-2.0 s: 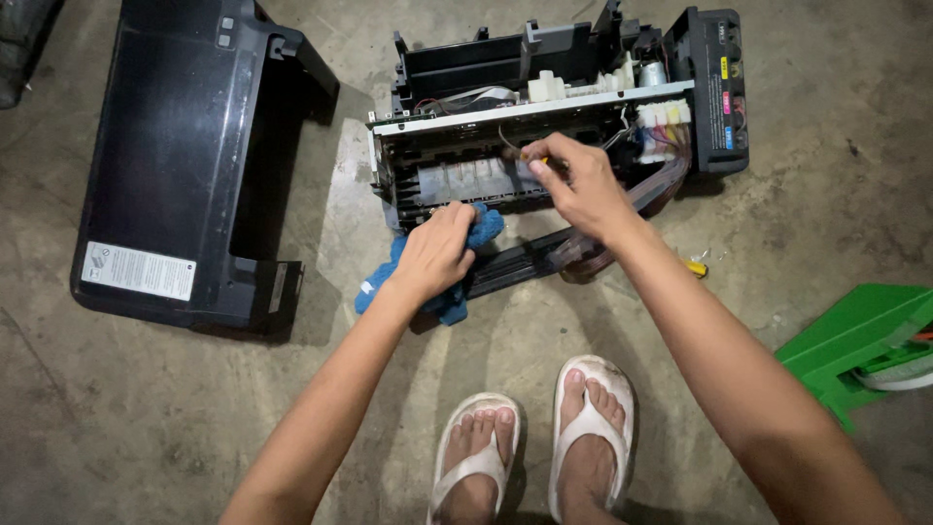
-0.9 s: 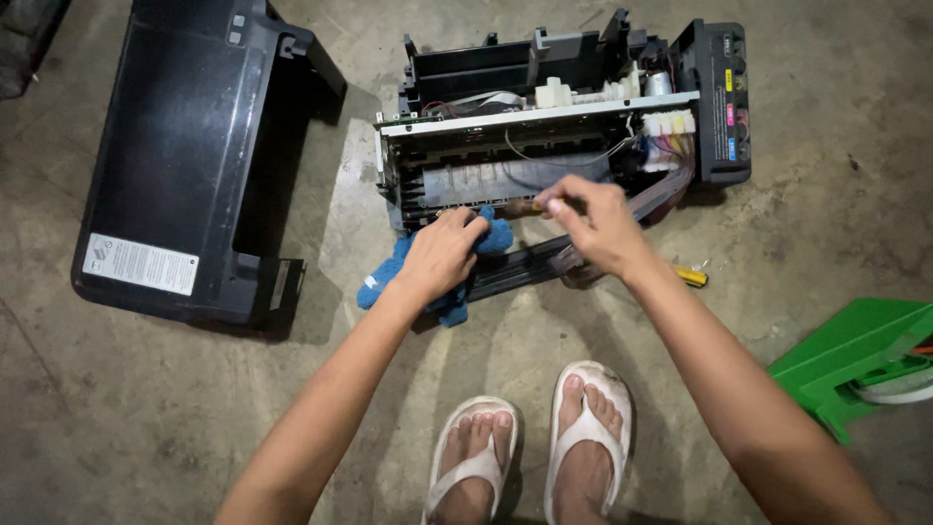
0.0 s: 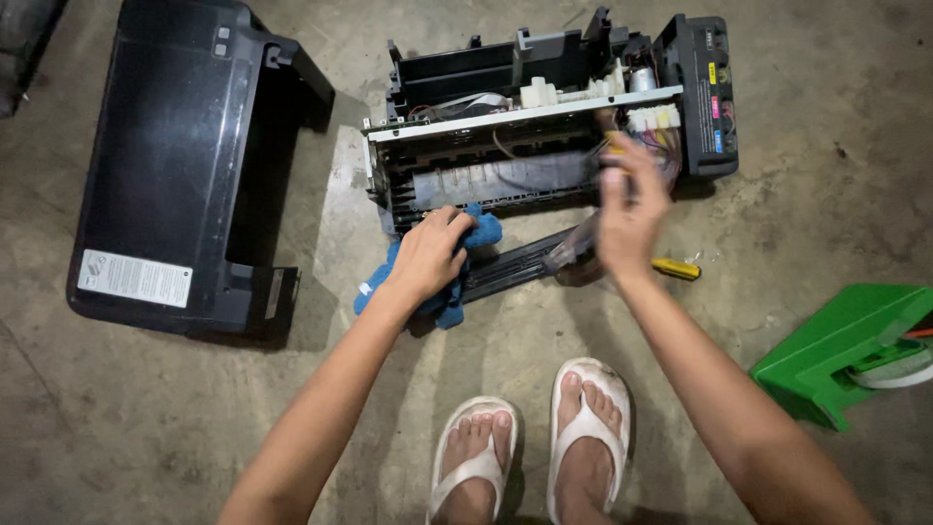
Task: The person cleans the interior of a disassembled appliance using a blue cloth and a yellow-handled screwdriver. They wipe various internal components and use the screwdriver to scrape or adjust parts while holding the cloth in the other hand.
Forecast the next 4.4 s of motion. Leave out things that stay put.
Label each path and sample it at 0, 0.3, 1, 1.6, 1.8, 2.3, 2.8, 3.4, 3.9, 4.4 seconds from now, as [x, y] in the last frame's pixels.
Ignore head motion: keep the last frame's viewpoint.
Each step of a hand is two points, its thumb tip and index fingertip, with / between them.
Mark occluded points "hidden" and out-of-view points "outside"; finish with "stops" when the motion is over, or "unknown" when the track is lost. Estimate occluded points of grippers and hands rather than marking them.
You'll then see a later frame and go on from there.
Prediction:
yellow-handled brush: [615, 147] [597, 172] [541, 176] [540, 179] [511, 171] [464, 167] [439, 184] [512, 165] [492, 175] [521, 192]
left hand: [462, 253]/[471, 224] [461, 252]/[469, 223] [460, 252]/[470, 223] [456, 252]/[465, 225] [455, 253]/[463, 225] [449, 257]/[452, 223] [451, 250]/[449, 219] [451, 254]/[460, 228] stops
right hand: [609, 162]/[604, 152] [598, 196]/[589, 191] [550, 193]/[543, 187] [553, 210]/[541, 206] [511, 200]/[507, 194] [453, 207]/[454, 195] [434, 232]/[436, 219] [490, 188]/[496, 184] [484, 202]/[484, 195] [515, 205]/[507, 201]

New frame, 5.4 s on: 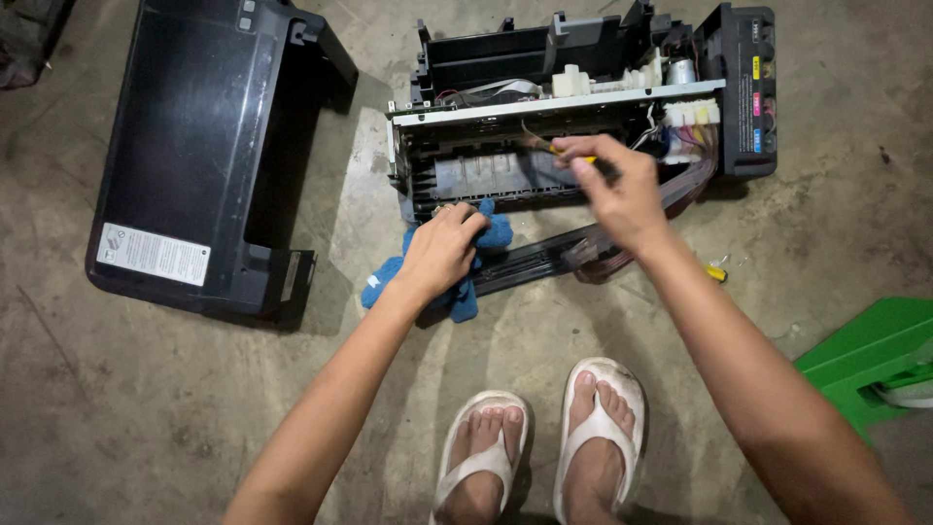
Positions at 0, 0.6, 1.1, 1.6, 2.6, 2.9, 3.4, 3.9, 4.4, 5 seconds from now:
yellow-handled brush: [574, 155] [477, 158] [452, 170] [537, 152] [546, 190] [550, 179] [562, 149] [551, 181] [541, 157] [525, 175]
right hand: [576, 161]/[568, 155] [480, 195]/[475, 183] [466, 211]/[461, 203] [525, 184]/[519, 174] [545, 191]/[535, 179] [562, 167]/[548, 165] [580, 151]/[567, 144] [559, 159]/[552, 167] [553, 146]/[541, 150] [533, 163]/[526, 167]

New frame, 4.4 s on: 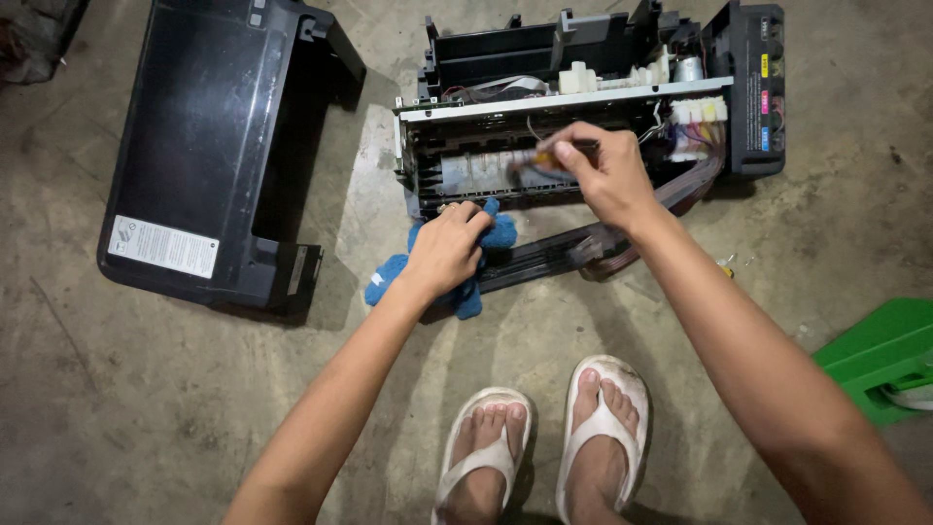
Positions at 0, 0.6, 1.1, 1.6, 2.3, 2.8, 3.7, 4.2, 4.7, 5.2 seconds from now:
yellow-handled brush: [545, 156] [529, 174] [536, 178] [530, 160] [518, 191] [519, 192] [524, 194] [524, 170] [535, 151] [534, 149]
right hand: [557, 146]/[545, 149] [537, 163]/[530, 167] [545, 164]/[539, 169] [545, 159]/[533, 155] [521, 189]/[519, 184] [529, 184]/[525, 185] [527, 198]/[525, 191] [537, 150]/[529, 160] [555, 129]/[542, 135] [552, 129]/[546, 135]

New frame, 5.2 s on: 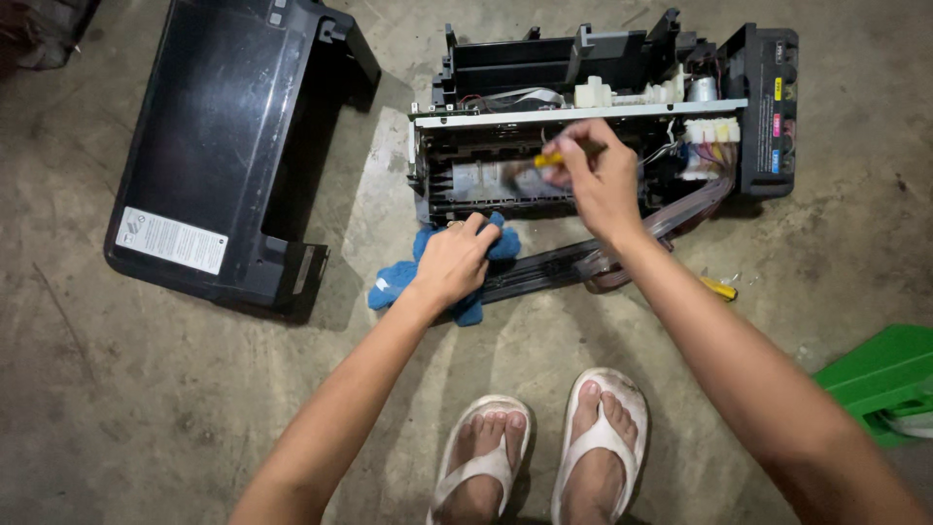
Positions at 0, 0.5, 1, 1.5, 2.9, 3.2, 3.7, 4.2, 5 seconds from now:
yellow-handled brush: [548, 159] [533, 148] [530, 156] [523, 157] [522, 150] [529, 177] [526, 161] [525, 173] [518, 177]
blue cloth: [443, 273] [424, 286] [424, 273] stops
left hand: [482, 260]/[493, 235] [466, 252]/[470, 228] [459, 239]/[461, 212] [458, 235]/[461, 209] [460, 243]/[463, 215] stops
right hand: [567, 141]/[560, 146] [541, 144]/[544, 141] [528, 156]/[532, 150] [522, 162]/[523, 153] [531, 151]/[528, 144] [537, 170]/[532, 169] [538, 154]/[534, 152] [535, 165]/[532, 165] [518, 171]/[518, 168]

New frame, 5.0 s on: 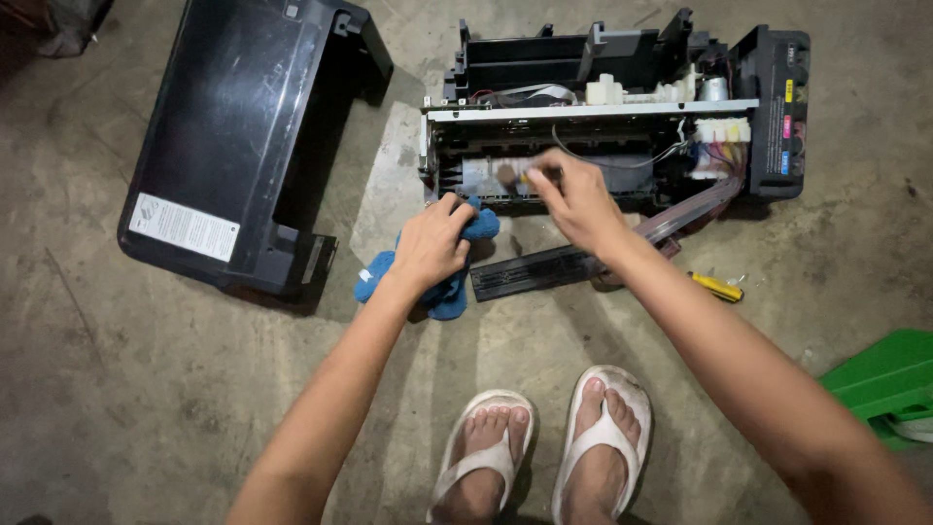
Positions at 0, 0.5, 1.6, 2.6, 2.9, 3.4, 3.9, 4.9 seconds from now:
yellow-handled brush: [529, 176] [530, 180] [570, 141] [551, 156] [546, 160] [526, 149] [520, 159] [550, 146]
right hand: [529, 170]/[529, 167] [534, 179]/[533, 173] [593, 116]/[579, 129] [563, 131]/[553, 128] [541, 128]/[539, 126] [528, 133]/[535, 122] [530, 156]/[526, 141] [560, 115]/[563, 117]

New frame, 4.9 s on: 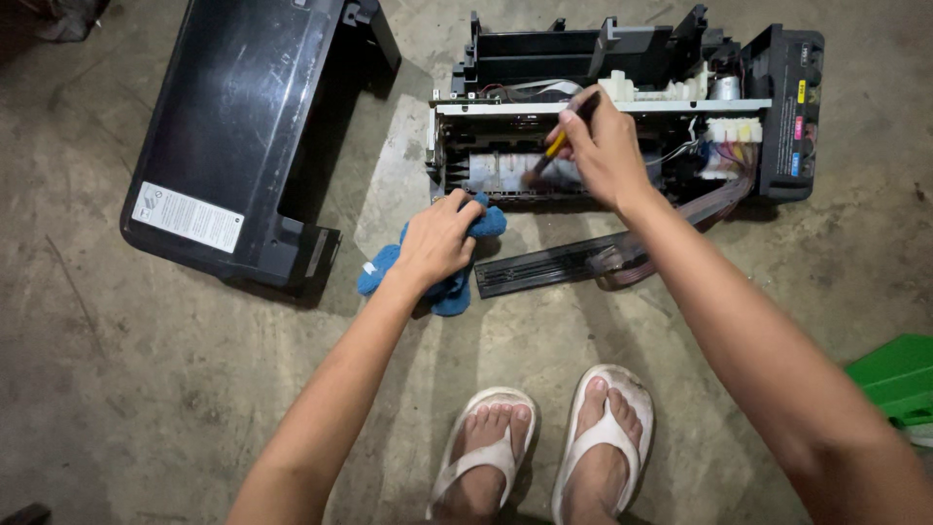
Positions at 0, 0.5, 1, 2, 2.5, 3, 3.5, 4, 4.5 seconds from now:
yellow-handled brush: [558, 143] [570, 166] [566, 165] [528, 161] [562, 167] [554, 143] [531, 179] [523, 168] [523, 150]
right hand: [569, 112]/[572, 114] [588, 131]/[588, 141] [580, 130]/[577, 140] [534, 137]/[531, 146] [589, 137]/[575, 146] [575, 124]/[563, 133] [533, 154]/[528, 165] [523, 147]/[525, 155] [528, 141]/[527, 141]

